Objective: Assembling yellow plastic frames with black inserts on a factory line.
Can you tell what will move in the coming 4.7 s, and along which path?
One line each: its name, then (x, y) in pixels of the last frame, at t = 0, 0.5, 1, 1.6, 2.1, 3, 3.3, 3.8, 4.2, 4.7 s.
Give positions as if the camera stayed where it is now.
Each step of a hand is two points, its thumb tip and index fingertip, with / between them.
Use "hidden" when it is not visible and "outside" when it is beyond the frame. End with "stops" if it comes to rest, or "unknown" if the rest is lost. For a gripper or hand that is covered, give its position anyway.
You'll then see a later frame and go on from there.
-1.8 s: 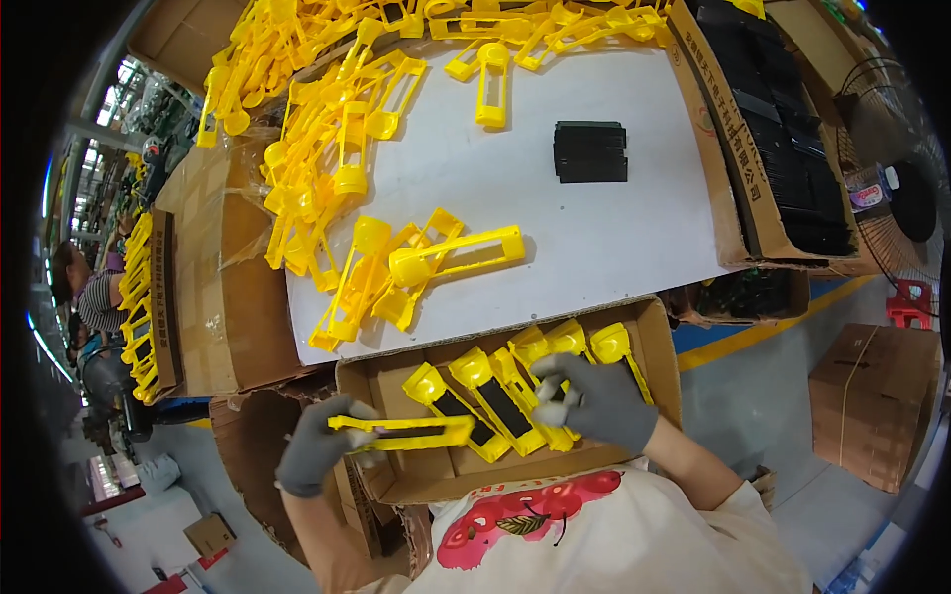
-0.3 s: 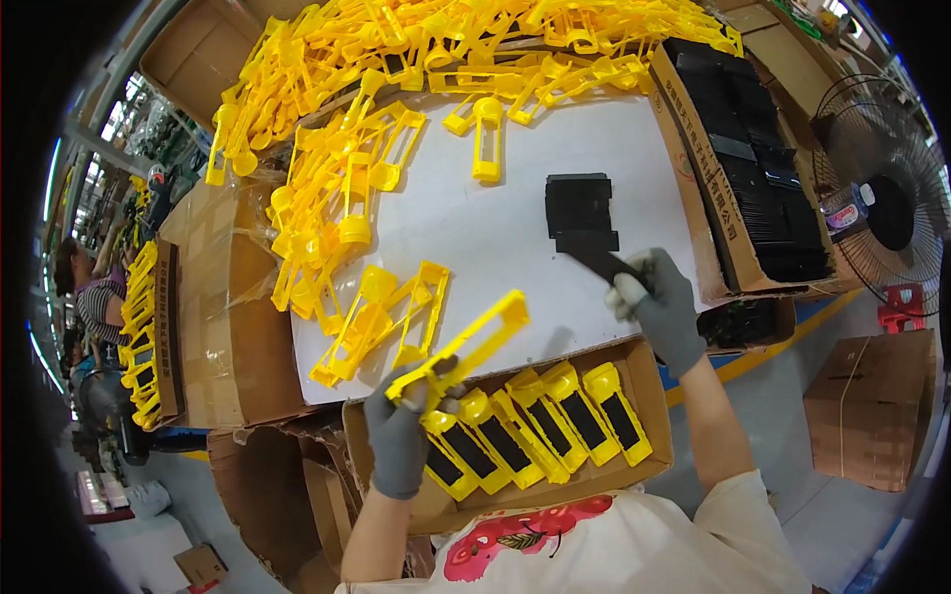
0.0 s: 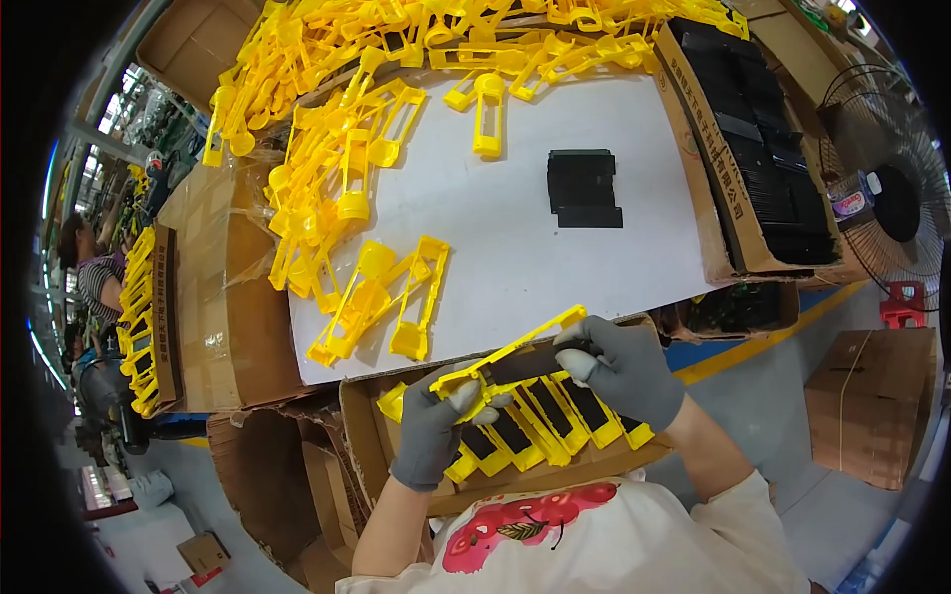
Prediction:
yellow plastic frame: (508, 353) (521, 367) (525, 363) (534, 380) (452, 429) (400, 434) stops
yellow plastic frame: (421, 297) (421, 297) (421, 297) (421, 297) (421, 297) (424, 294) (440, 308) (519, 348) (519, 362) (549, 423)
black rectangular insert: (529, 364) (536, 378) (543, 375) (542, 388) (461, 435) (405, 445) stops
black rectangular insert: (590, 217) (590, 217) (590, 217) (590, 217) (590, 217) (592, 220) (566, 289) (531, 361) (536, 367) (554, 429)
left hand: (473, 382)/(483, 364) (482, 399)/(493, 372) (485, 400)/(488, 375) (501, 407)/(505, 385) (416, 438)/(415, 425) (402, 337)/(387, 325) (416, 342)/(412, 324) (477, 382)/(484, 361) (495, 389)/(499, 369) (528, 429)/(531, 412)
right hand: (566, 357)/(565, 342) (562, 373)/(568, 359) (568, 371)/(572, 357) (568, 360)/(590, 314) (534, 441)/(535, 399) (609, 237)/(624, 223) (596, 286)/(597, 278) (559, 355)/(565, 341) (557, 356)/(578, 321) (581, 427)/(592, 407)

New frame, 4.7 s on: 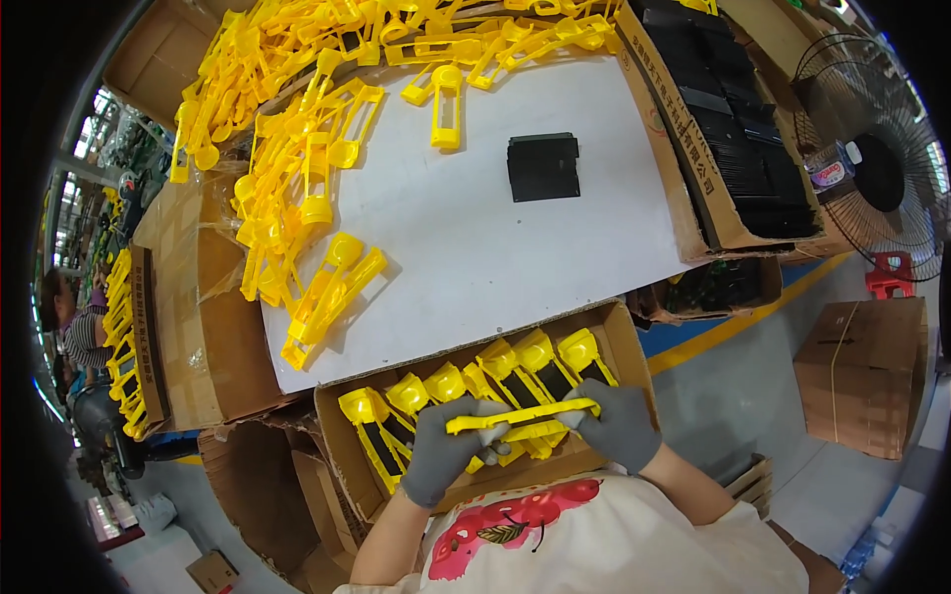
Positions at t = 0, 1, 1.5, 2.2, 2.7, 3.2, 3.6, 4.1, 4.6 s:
yellow plastic frame: (523, 417) (580, 388) (580, 388) (580, 388) (580, 388) (580, 388) (580, 388) (580, 388) hidden
yellow plastic frame: (322, 288) (324, 275) (303, 231) (494, 381) (497, 382) (508, 373) (505, 371) (548, 415) (577, 388)
black rectangular insert: (530, 423) (583, 392) (583, 392) (583, 392) (583, 392) (583, 392) (583, 392) (583, 392) hidden
black rectangular insert: hidden (532, 196) (551, 207) (513, 355) (522, 388) (525, 383) (521, 379) (555, 423) (580, 393)
left hand: (504, 424)/(507, 407) (336, 274)/(313, 255) (325, 244)/(302, 195) (460, 387)/(473, 363) (460, 403)/(468, 380) (480, 402)/(484, 379) (490, 398)/(493, 379) (532, 416)/(535, 402) (570, 378)/(527, 359)
right hand: (560, 419)/(570, 397) (542, 207)/(537, 186) (556, 223)/(565, 208) (549, 343)/(541, 333) (552, 382)/(548, 372) (546, 375)/(555, 363) (544, 378)/(570, 348) (580, 421)/(596, 408) (598, 323)/(604, 302)

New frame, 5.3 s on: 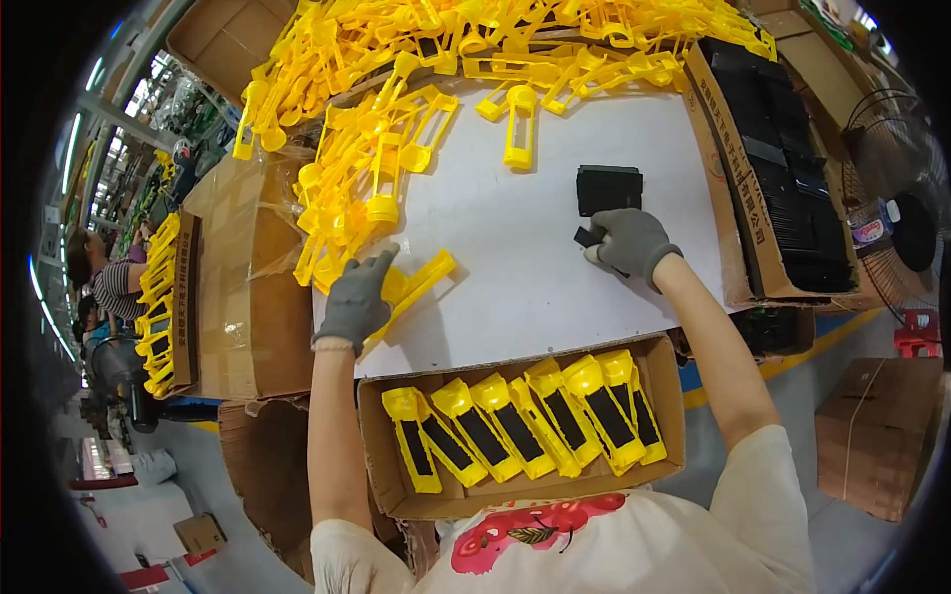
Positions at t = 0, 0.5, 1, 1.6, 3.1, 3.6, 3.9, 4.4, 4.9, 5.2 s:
yellow plastic frame: (382, 303) (394, 307) (569, 381) (573, 386) (586, 410) (592, 420) stops
yellow plastic frame: (413, 290) (428, 299) (425, 297) (425, 297) (425, 297) (425, 297) (432, 297) (434, 302) (467, 348) (487, 358)
stack of black inserts: (609, 190) (609, 190) (609, 190) (609, 190) (609, 190) (609, 190) (612, 191) (590, 230) (598, 269) (598, 269)
black rectangular insert: (593, 236) (637, 342) (583, 391) (583, 398) (589, 418) (591, 426) stops
left hand: (380, 299)/(388, 249) (354, 332)/(343, 287) (520, 401)/(529, 377) (537, 411)/(542, 390) (562, 406)/(552, 378) (439, 317)/(454, 284) (387, 321)/(384, 306) (400, 327)/(398, 324) (423, 375)/(427, 352) (450, 388)/(457, 364)
right hand: (592, 251)/(601, 235) (654, 327)/(649, 322) (599, 387)/(599, 379) (598, 389)/(608, 381) (607, 421)/(617, 389) (651, 357)/(659, 338) (630, 224)/(632, 202) (577, 249)/(587, 196) (585, 318)/(584, 297) (600, 317)/(598, 295)

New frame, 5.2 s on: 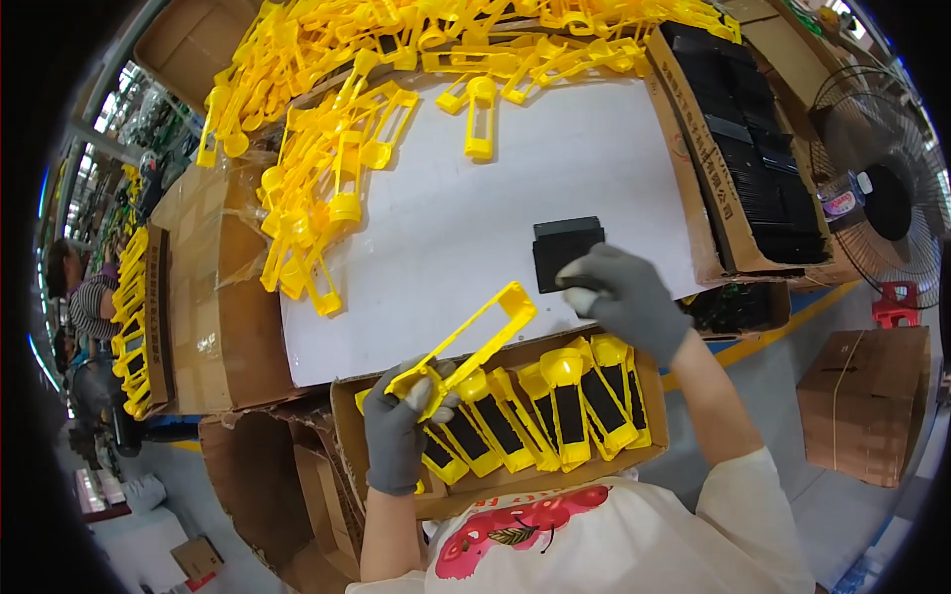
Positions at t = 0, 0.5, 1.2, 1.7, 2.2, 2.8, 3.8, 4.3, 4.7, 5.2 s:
yellow plastic frame: (462, 347) (523, 364) (540, 439) (571, 402) stops
yellow plastic frame: (319, 282) (319, 282) (319, 282) (319, 282) (312, 285) (403, 307) (546, 371) (538, 438) (520, 452) (465, 417)
black rectangular insert: (580, 290) (541, 375) (545, 446) (573, 411) stops
black rectangular insert: hidden hidden hidden hidden hidden (562, 282) (565, 382) (544, 445) (523, 454) (470, 422)
left hand: (425, 381)/(431, 356) (482, 396)/(490, 370) (517, 446)/(521, 428) (551, 409)/(549, 335) (291, 250)/(296, 208) (360, 326)/(356, 301) (502, 401)/(510, 378) (514, 449)/(520, 431) (484, 447)/(486, 432) (307, 230)/(279, 214)
right hand: (575, 299)/(572, 277) (562, 373)/(567, 354) (580, 437)/(588, 414) (603, 460)/(615, 428) (598, 298)/(598, 281) (567, 293)/(566, 270) (583, 380)/(594, 357) (579, 434)/(590, 403) (557, 468)/(565, 434) (575, 362)/(582, 331)

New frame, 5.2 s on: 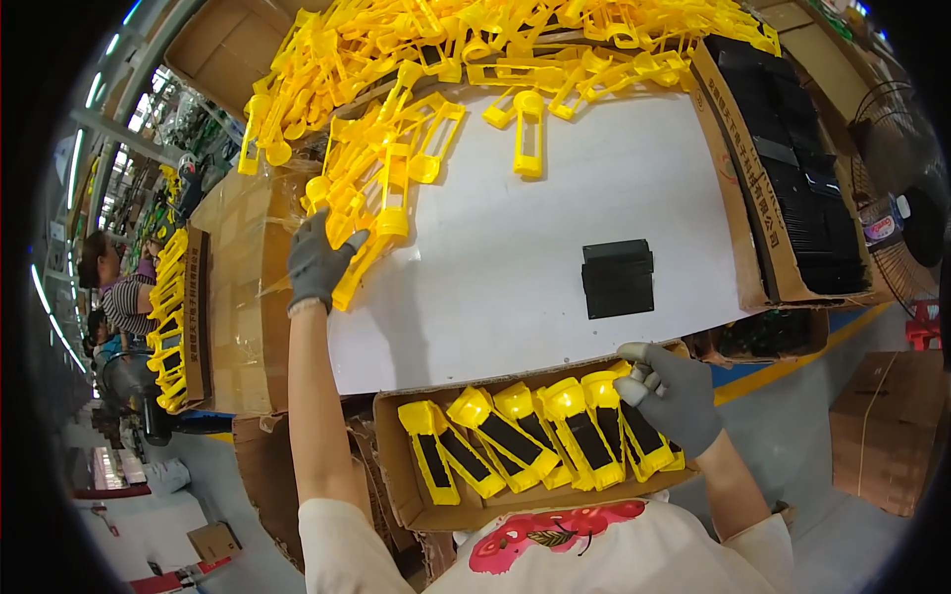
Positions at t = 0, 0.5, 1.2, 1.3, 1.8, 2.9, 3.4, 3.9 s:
bunch of yellow plastic frames: (357, 255) (462, 295) (485, 311) stops
yellow plastic frame: hidden (451, 196) (454, 170) (464, 198) (530, 339) (593, 413) (638, 433) (632, 436)
black rectangular insert: hidden hidden hidden (611, 305) (669, 327) (598, 419) (639, 445) (631, 442)
left hand: (356, 243)/(327, 225) (463, 285)/(433, 248) (519, 208)/(523, 201) (493, 193)/(506, 178) (487, 372)/(491, 349) (564, 426)/(569, 404) (632, 421)/(639, 360) (412, 198)/(406, 186)
right hand: (617, 386)/(625, 355) (638, 329)/(645, 302) (638, 311)/(638, 295) (618, 314)/(616, 293) (655, 324)/(659, 299) (635, 417)/(649, 376) (653, 495)/(671, 474) (658, 364)/(666, 350)

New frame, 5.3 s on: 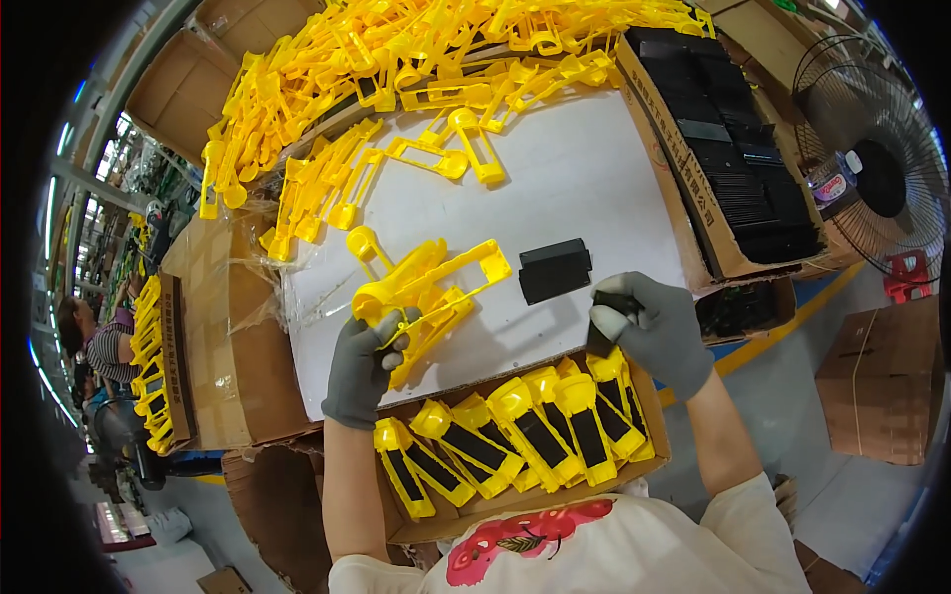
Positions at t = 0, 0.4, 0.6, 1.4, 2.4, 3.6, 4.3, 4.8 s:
yellow plastic frame: (438, 291) (397, 289) (497, 350) (526, 383) (463, 449) (471, 447) (471, 447) hidden
yellow plastic frame: hidden (392, 244) (392, 244) (392, 244) (392, 244) (449, 343) (528, 385) (567, 434)
black rectangular insert: (606, 324) (580, 342) (534, 371) (544, 391) (470, 459) (480, 461) (480, 461) hidden
black rectangular insert: hidden hidden hidden hidden hidden (584, 315) (536, 396) (573, 440)
left hand: (385, 315)/(389, 298) (363, 326)/(372, 308) (452, 376)/(462, 355) (505, 409)/(507, 389) (442, 432)/(426, 400) (416, 379)/(421, 359) (504, 415)/(507, 393) (550, 437)/(556, 418)
right hand: (597, 315)/(601, 298) (607, 338)/(608, 320) (574, 362)/(569, 342) (573, 386)/(595, 353) (574, 406)/(583, 365) (568, 321)/(568, 304) (551, 393)/(565, 373) (606, 440)/(617, 427)

